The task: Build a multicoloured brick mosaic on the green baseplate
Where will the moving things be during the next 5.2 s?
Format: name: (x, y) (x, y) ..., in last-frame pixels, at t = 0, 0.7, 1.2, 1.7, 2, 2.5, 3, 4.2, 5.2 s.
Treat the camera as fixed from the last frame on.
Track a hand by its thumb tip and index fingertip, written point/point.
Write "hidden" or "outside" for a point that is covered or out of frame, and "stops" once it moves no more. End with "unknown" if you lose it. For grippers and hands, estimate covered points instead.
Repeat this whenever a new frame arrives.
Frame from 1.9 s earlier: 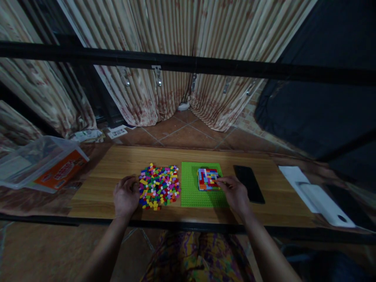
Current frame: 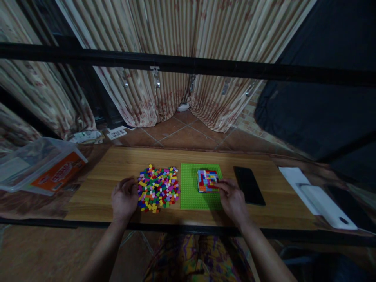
small red brick: hidden hidden hidden (177, 193) (178, 192) (205, 193) (219, 181) (215, 183) (218, 181)
right hand: (222, 188)/(212, 186) (223, 192)/(214, 185) (205, 195)/(197, 190) (180, 194)/(175, 197) (182, 193)/(178, 194) (205, 195)/(204, 194) (223, 184)/(219, 182) (218, 184)/(214, 186) (218, 182)/(219, 179)

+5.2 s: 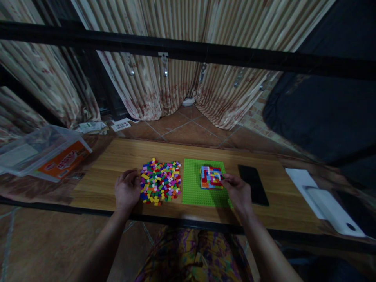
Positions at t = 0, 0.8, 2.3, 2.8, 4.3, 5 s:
small red brick: hidden hidden (177, 192) (223, 183) stops
right hand: (222, 179)/(223, 176) (222, 180)/(226, 175) (180, 193)/(176, 195) (224, 184)/(223, 182) (224, 180)/(223, 179) (223, 181)/(223, 179)

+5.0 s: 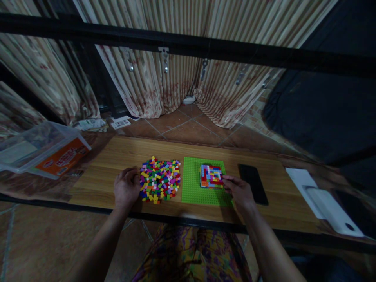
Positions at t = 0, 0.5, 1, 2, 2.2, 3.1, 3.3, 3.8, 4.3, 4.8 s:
left hand: (137, 176)/(139, 173) (136, 174)/(138, 172) (135, 175)/(138, 172) (142, 178)/(146, 174) (142, 178)/(145, 175) (148, 207)/(138, 189) (148, 203)/(141, 188) (144, 197)/(146, 186) (139, 196)/(144, 187) (146, 191)/(150, 187)
right hand: (222, 180)/(223, 178) (226, 179)/(224, 180) (229, 186)/(224, 185) (226, 189)/(222, 186) stops

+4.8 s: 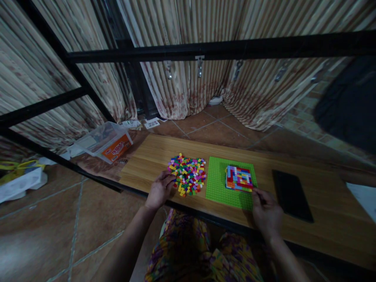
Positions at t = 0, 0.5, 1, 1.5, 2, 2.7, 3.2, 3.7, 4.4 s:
small purple brick: (175, 178) (187, 177) (202, 176) (229, 179) (235, 179) (235, 178) (235, 179) hidden hidden
left hand: (174, 181)/(178, 179) (174, 177)/(177, 176) (204, 178)/(203, 177) (232, 178)/(229, 177) (233, 180)/(239, 178) (235, 180)/(239, 181) (233, 179)/(237, 182) (233, 185)/(234, 184) (180, 184)/(183, 180)

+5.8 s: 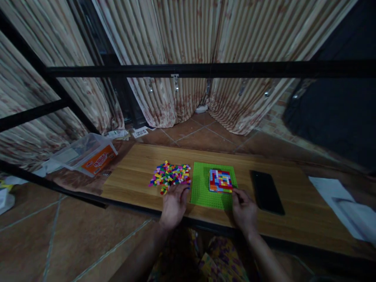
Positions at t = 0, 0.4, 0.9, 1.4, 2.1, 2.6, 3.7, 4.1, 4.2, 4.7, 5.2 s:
small purple brick: (189, 184) (213, 184) (215, 183) (216, 183) hidden hidden hidden hidden hidden hidden hidden
small pink brick: hidden hidden hidden hidden hidden hidden (156, 182) (171, 183) (177, 184) (203, 185) (206, 187)
left hand: (186, 190)/(189, 187) (213, 187)/(216, 187) (216, 185)/(218, 187) (217, 190)/(219, 188) (212, 197)/(217, 186) (160, 189)/(161, 182) (157, 185)/(158, 182) (170, 185)/(172, 185) (177, 185)/(179, 184) (205, 182)/(203, 183) (208, 182)/(207, 184)

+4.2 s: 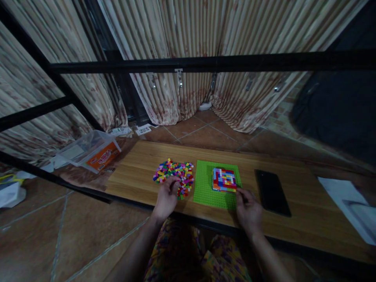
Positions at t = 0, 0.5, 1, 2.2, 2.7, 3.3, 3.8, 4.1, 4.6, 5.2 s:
small pink brick: (179, 183) (206, 184) (209, 185) (215, 179) (215, 179) (203, 184) (205, 186) (208, 186) (212, 182) (214, 182)
left hand: (179, 183)/(181, 182) (208, 181)/(206, 182) (211, 181)/(210, 182) (217, 180)/(215, 179) (214, 169)/(213, 169) (205, 183)/(204, 180) (210, 184)/(203, 182) (211, 186)/(206, 185) (211, 183)/(216, 181) (215, 183)/(217, 183)

